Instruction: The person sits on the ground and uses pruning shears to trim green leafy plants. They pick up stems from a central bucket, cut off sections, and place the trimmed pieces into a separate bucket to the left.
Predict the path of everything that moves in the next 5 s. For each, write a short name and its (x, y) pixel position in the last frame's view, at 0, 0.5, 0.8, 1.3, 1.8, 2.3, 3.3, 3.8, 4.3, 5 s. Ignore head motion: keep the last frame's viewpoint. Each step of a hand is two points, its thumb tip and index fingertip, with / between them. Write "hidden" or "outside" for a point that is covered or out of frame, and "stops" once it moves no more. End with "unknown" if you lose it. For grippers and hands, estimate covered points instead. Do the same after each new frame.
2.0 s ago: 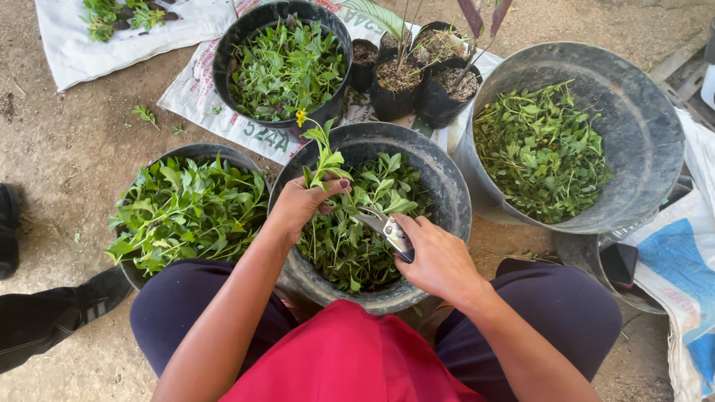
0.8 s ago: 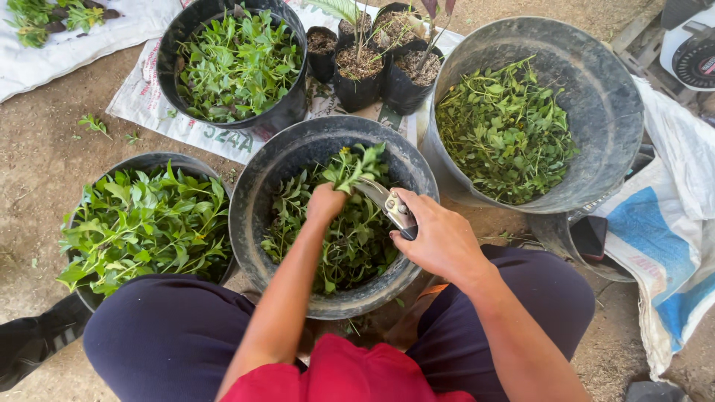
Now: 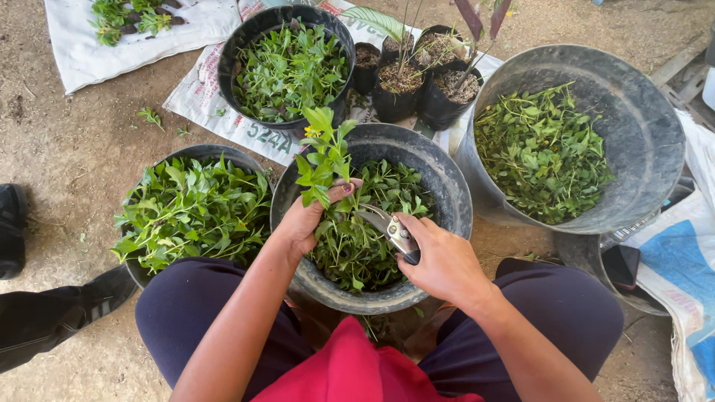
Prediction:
pruning shears: (394, 231) (410, 233) (440, 206) (431, 216) (391, 238) (416, 228) (418, 219) (416, 225) (391, 243) (422, 225)
leafy cuttings with yellow flower: (324, 162) (321, 158) (386, 200) (373, 168) (344, 175) (247, 153) hidden hidden hidden hidden
small bunch of green sprigs: hidden hidden hidden hidden hidden hidden hidden (368, 185) (354, 170) (326, 196)
left hand: (358, 188)/(358, 182) (347, 186)/(351, 184) (383, 224)/(378, 217) (385, 196)/(373, 186) (368, 203)/(357, 199) (254, 183)/(250, 175) (338, 225)/(319, 231) (357, 208)/(350, 210) (359, 204)/(355, 200) (315, 219)/(305, 226)
right hand: (399, 262)/(397, 220) (425, 256)/(415, 225) (441, 233)/(446, 193) (432, 244)/(433, 201) (401, 266)/(392, 223) (428, 250)/(419, 211) (422, 245)/(420, 205) (419, 252)/(416, 212) (393, 268)/(388, 226) (428, 251)/(426, 214)

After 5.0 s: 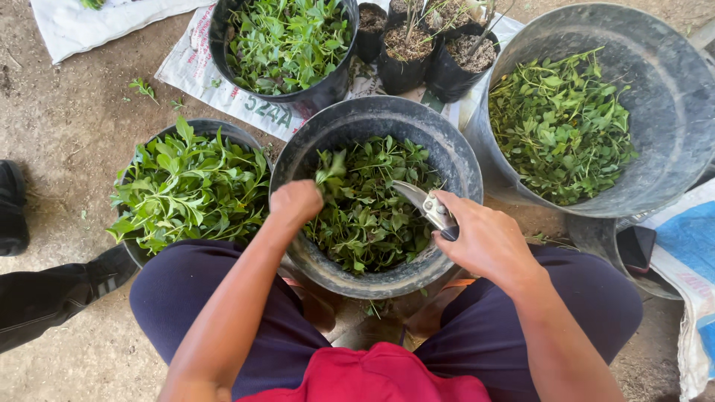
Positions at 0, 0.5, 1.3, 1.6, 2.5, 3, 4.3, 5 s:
pruning shears: (431, 209) (415, 222) (438, 198) (442, 198) (473, 189) (468, 193) (479, 187) (470, 194)
small bunch of green sprigs: (328, 173) (340, 162) (379, 156) (371, 135) (404, 157) (192, 146) hidden hidden
left hand: (317, 198)/(308, 205) (344, 192)/(339, 192) (370, 177)/(360, 168) (370, 157)/(360, 162) (394, 172)/(388, 167) (190, 184)/(183, 149) (368, 201)/(378, 181) (357, 193)/(358, 191)
right hand: (437, 237)/(435, 196) (424, 251)/(419, 210) (441, 230)/(443, 183) (442, 230)/(443, 183) (469, 223)/(472, 171) (464, 225)/(467, 174) (477, 217)/(482, 167) (466, 228)/(467, 170)

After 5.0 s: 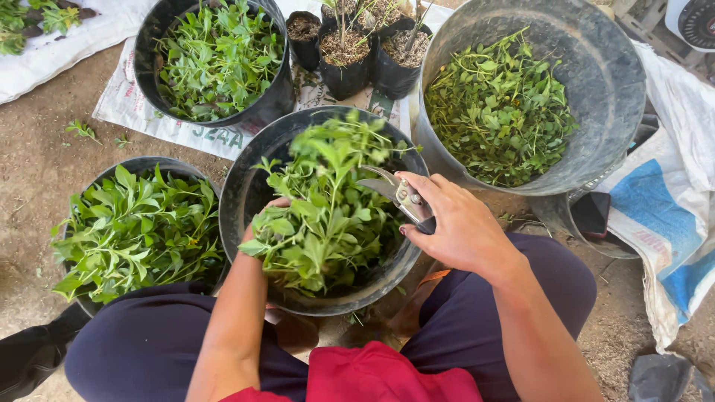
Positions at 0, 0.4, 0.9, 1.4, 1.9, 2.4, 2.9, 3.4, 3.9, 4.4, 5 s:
pruning shears: (406, 198) (398, 191) (384, 204) (347, 232) (350, 221) (379, 202) (389, 196) (373, 203) (360, 223) (345, 228) (333, 227)
bunch of broad-leaved cuttings: hidden hidden (332, 171) (268, 155) (248, 157) (278, 163) (303, 168) (314, 186) (286, 161) (260, 152) (279, 163)
tangled clump of leafy stems: (326, 207) (329, 215) (329, 215) (329, 215) (329, 215) (320, 206) (316, 221) (310, 225) stops
left hand: (307, 208)/(311, 205) (299, 188)/(294, 183) (343, 201)/(342, 200) (284, 188)/(287, 181) (269, 184)/(270, 177) (361, 242)/(342, 215) (291, 190)/(277, 188) (311, 214)/(299, 208) (280, 189)/(285, 182) (264, 176)/(273, 176) (292, 186)/(296, 186)
right hand: (407, 232)/(399, 174) (398, 227)/(393, 171) (386, 236)/(381, 185) (354, 261)/(345, 215) (366, 245)/(354, 211) (382, 232)/(378, 185) (391, 228)/(389, 179) (377, 234)/(374, 186) (364, 252)/(355, 202) (349, 259)/(339, 211) (339, 253)/(325, 208)

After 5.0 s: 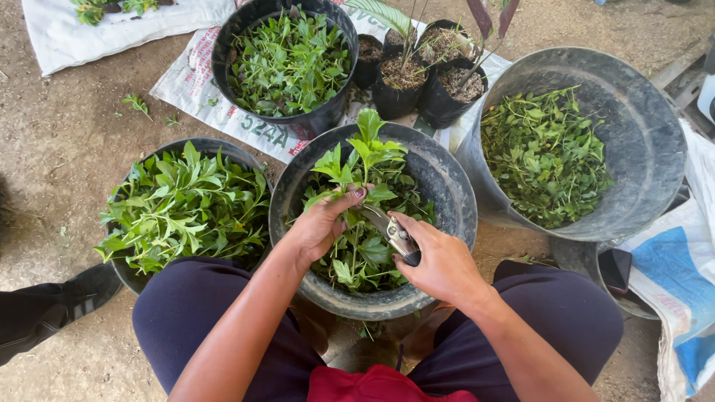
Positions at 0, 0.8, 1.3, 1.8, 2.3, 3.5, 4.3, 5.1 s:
pruning shears: (394, 233) (438, 209) (428, 221) (425, 218) (411, 243) (452, 207) (391, 245) (409, 242)
bunch of broad-leaved cuttings: (357, 165) (352, 179) (376, 209) (374, 224) (352, 172) (406, 238) (313, 194) (339, 218)
left hand: (368, 188)/(365, 190) (359, 207)/(358, 205) (366, 227)/(359, 220) (355, 222)/(352, 229) (374, 193)/(360, 197) (388, 233)/(389, 238) (344, 195)/(349, 186) (333, 240)/(318, 234)
right hand: (397, 259)/(390, 215) (428, 236)/(435, 189) (427, 248)/(428, 204) (424, 245)/(425, 203) (399, 270)/(389, 218) (435, 234)/(442, 180) (397, 273)/(389, 230) (416, 269)/(411, 229)

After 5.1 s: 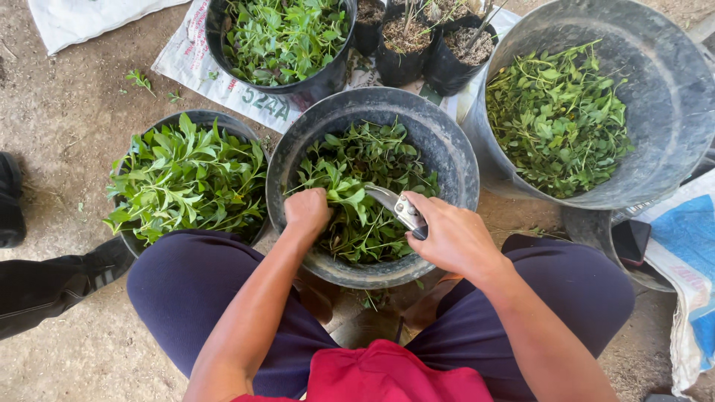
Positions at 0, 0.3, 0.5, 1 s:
pruning shears: (403, 210) (400, 221) (392, 226) (381, 229)
bunch of broad-leaved cuttings: (340, 190) (318, 154) (305, 157) (312, 169)
left hand: (333, 212)/(319, 206) (334, 175)/(312, 182) (335, 179)/(323, 179) (354, 194)/(349, 187)
right hand: (409, 238)/(406, 197) (408, 248)/(401, 207) (399, 253)/(391, 210) (388, 253)/(381, 215)

